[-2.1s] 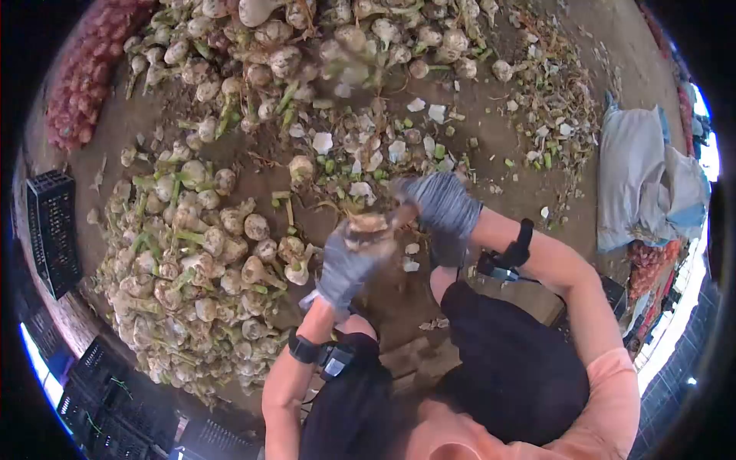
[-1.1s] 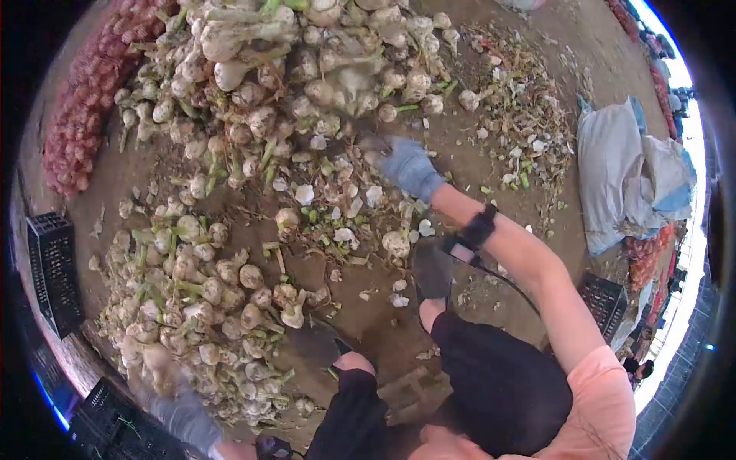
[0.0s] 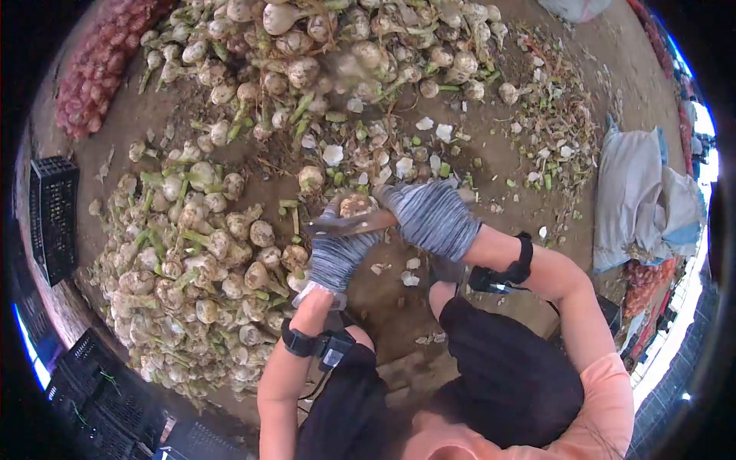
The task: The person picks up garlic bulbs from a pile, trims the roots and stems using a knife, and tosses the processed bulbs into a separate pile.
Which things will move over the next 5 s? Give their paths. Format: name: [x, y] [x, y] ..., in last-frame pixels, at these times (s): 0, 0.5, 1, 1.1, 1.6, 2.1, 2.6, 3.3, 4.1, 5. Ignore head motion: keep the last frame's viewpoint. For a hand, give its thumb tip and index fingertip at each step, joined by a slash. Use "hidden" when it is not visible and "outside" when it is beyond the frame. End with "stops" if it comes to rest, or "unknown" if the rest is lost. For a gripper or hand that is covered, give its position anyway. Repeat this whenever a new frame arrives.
knife: [354, 224] [410, 196] [452, 144] [478, 90] [478, 54] [455, 54] [366, 208] [389, 199] hidden hidden
garlic bulb: [357, 209] [366, 240] [252, 272] [224, 292] [127, 312] hidden hidden hidden hidden hidden
garlic bulb: hidden hidden hidden hidden [463, 62] [445, 74] [350, 207] [372, 241] hidden hidden
left hand: [376, 224]/[360, 202] [388, 250]/[373, 228] [266, 274]/[259, 265] [222, 286]/[226, 286] [134, 313]/[114, 315] [365, 221]/[323, 165] [374, 218]/[351, 199] [388, 249]/[375, 233] [292, 242]/[250, 207] [361, 228]/[347, 204]
right hand: [397, 210]/[393, 197] [423, 211]/[425, 198] [449, 149]/[456, 149] [462, 113]/[467, 114] [463, 74]/[483, 74] [436, 88]/[454, 63] [398, 209]/[399, 193] [408, 205]/[406, 197] [471, 100]/[483, 96] [406, 213]/[403, 192]

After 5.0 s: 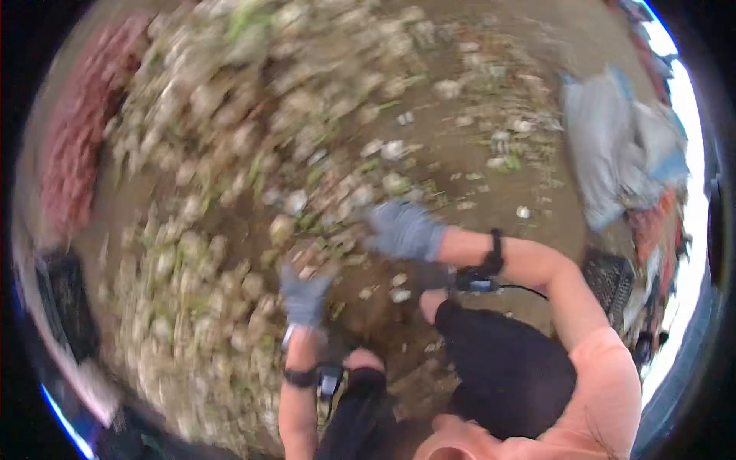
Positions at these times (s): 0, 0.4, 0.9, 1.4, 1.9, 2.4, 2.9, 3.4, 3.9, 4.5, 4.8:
knife: hidden [319, 281] [353, 232] [362, 189] [373, 142] [323, 274] [380, 214] [392, 159] [382, 11] [317, 240] [317, 256]
garlic bulb: [308, 260] [318, 264] [334, 278] [182, 355] hidden hidden hidden hidden hidden hidden hidden
garlic bulb: [449, 89] [449, 89] [449, 89] [449, 89] [366, 182] [325, 255] [337, 278] [230, 329] hidden hidden hidden
garlic bulb: hidden hidden hidden hidden hidden hidden hidden hidden [358, 47] [302, 228] [314, 243]
left hand: [330, 266]/[313, 249] [335, 268]/[324, 252] [356, 282]/[340, 271] [199, 350]/[180, 338] [353, 266]/[311, 221] [342, 277]/[339, 255] [357, 286]/[338, 264] [254, 321]/[229, 315] [298, 274]/[274, 243] [330, 248]/[312, 225] [346, 264]/[329, 238]
right hand: [366, 243]/[360, 223] [356, 255]/[354, 248] [367, 233]/[368, 221] [439, 118]/[451, 112] [372, 180]/[377, 163] [357, 254]/[354, 242] [392, 223]/[392, 208] [393, 178]/[402, 166] [358, 46]/[358, 44] [352, 226]/[346, 208] [354, 229]/[349, 218]

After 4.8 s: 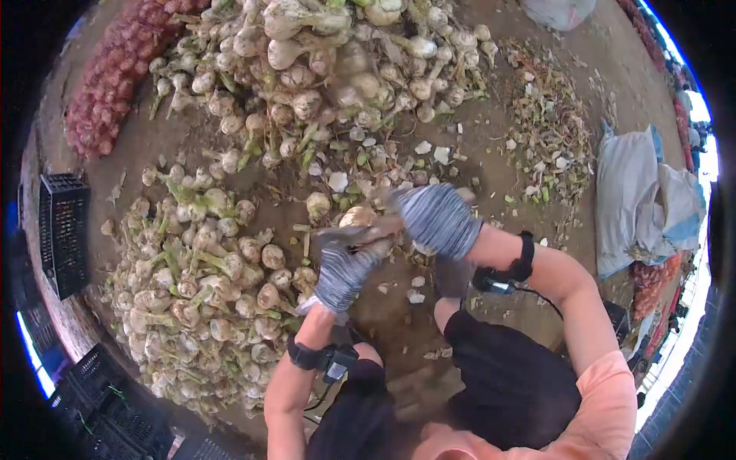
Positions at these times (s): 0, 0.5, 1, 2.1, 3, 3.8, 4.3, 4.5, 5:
knife: [361, 235] [436, 195] [426, 208] [388, 175] [338, 255] [414, 201] outside [371, 87] [345, 243]
garlic bulb: [359, 222] [361, 255] [354, 267] hidden hidden hidden hidden hidden hidden
garlic bulb: hidden hidden hidden [349, 221] [345, 236] [290, 290] hidden hidden hidden
large garlic bulb: [282, 18] [282, 18] [282, 18] [282, 18] [282, 18] [282, 18] [284, 15] [286, 116] [341, 223]
left hand: [386, 249]/[374, 221] [387, 279]/[370, 248] [369, 279]/[370, 266] [367, 230]/[361, 211] [359, 259]/[351, 237] [299, 288]/[281, 283] [282, 247]/[255, 208] [283, 181]/[299, 163] [367, 248]/[340, 214]
right hand: [405, 216]/[401, 205] [444, 199]/[445, 182] [427, 219]/[436, 212] [382, 219]/[378, 202] [390, 230]/[386, 217] [415, 207]/[423, 199] [333, 27]/[341, 31] [347, 134]/[344, 127] [387, 227]/[384, 214]

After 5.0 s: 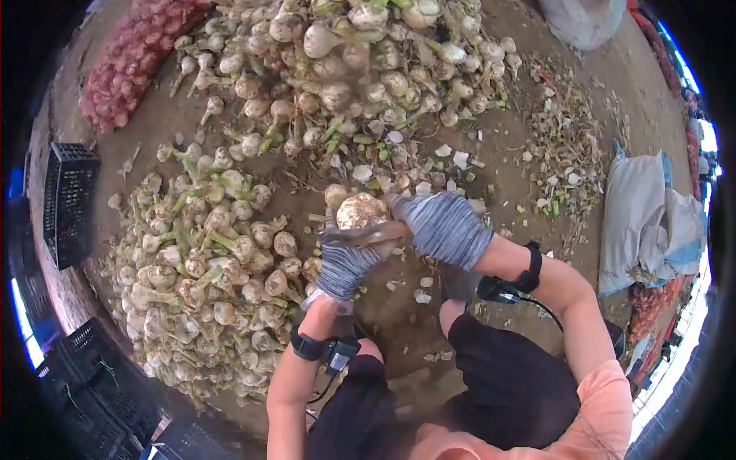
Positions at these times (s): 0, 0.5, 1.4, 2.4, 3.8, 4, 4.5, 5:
knife: [366, 235] [437, 191] [421, 28] [375, 223] [430, 164] outside [436, 43] [390, 204]
large garlic bulb: [361, 215] [357, 252] [148, 325] hidden hidden hidden hidden hidden
garlic bulb: [368, 14] [368, 14] [373, 18] [364, 208] [261, 275] [146, 267] hidden hidden
large garlic bulb with green stem: outside outside outside outside outside [420, 18] [398, 48] [349, 206]
left hand: [384, 242]/[361, 206] [380, 268]/[357, 229] [171, 316]/[142, 310] [383, 224]/[365, 197] [285, 269]/[262, 264] [183, 295]/[143, 287] [337, 188]/[344, 173] [371, 228]/[367, 202]
right hand: [408, 222]/[406, 209] [452, 206]/[452, 194] [413, 56]/[425, 56] [413, 216]/[414, 203] [446, 173]/[453, 170] [416, 29]/[425, 26] [420, 109]/[420, 106] [417, 218]/[416, 190]

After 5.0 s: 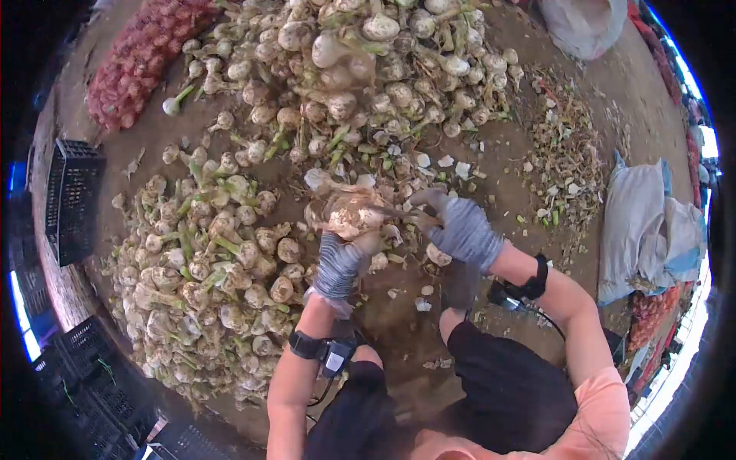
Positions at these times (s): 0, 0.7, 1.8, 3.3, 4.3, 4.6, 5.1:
knife: [393, 213] [462, 199] hidden [386, 174] [365, 240] [432, 191] [419, 198]
large garlic bulb with green stem: [354, 214] [363, 276] [134, 317] stops
garlic bulb: [381, 26] [381, 26] [377, 24] [360, 232] [361, 228] [363, 244] [332, 276]
left hand: [375, 236]/[371, 211] [394, 295]/[376, 245] [237, 303]/[190, 273] [391, 246]/[361, 206] [392, 251]/[374, 225] [388, 261]/[364, 231] [355, 278]/[343, 273]
right hand: [419, 227]/[418, 200] [460, 211]/[462, 201] [383, 37]/[390, 17] [391, 219]/[382, 198] [413, 225]/[411, 212] [453, 203]/[454, 190] [435, 211]/[442, 206]

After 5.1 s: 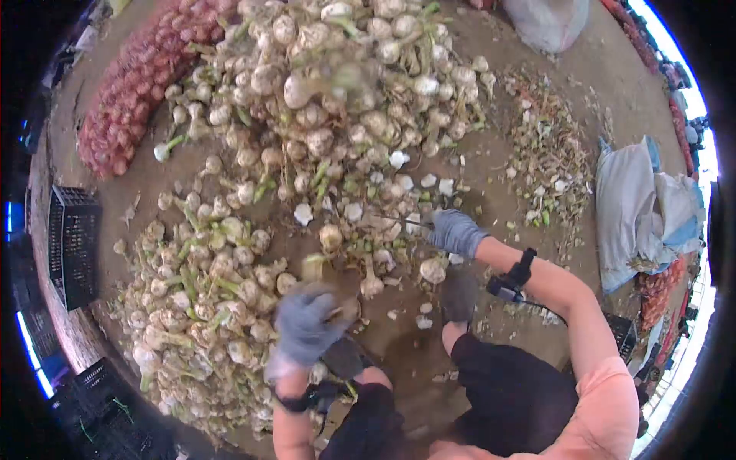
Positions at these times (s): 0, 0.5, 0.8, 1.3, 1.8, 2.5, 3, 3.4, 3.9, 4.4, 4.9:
knife: [405, 221] [335, 77] [349, 163] [342, 267] [423, 220] [409, 98] [439, 115] [389, 222] [387, 237] [366, 233] [371, 182]
garlic bulb: [298, 90] [298, 89] [300, 194] [350, 246] [351, 269] [176, 348] [215, 279] [258, 218] stops
garlic bulb: hidden hidden hidden hidden hidden hidden [372, 128] [349, 236] [362, 268] [375, 277] [165, 355]
left hand: [348, 307]/[336, 304] [276, 319]/[235, 290] [292, 220]/[302, 202] [370, 262]/[343, 239] [371, 279]/[356, 256] [198, 337]/[160, 330] [353, 250]/[340, 225] [374, 249]/[357, 227] [386, 279]/[363, 252] [397, 288]/[385, 277] [188, 351]/[149, 349]
right hand: [422, 232]/[428, 225] [339, 93]/[345, 78] [344, 216]/[344, 188] [387, 246]/[387, 238] [433, 223]/[436, 213] [420, 118]/[426, 111] [417, 156]/[412, 152] [407, 237]/[400, 215] [424, 238]/[425, 227] [392, 249]/[396, 239] [387, 204]/[377, 185]

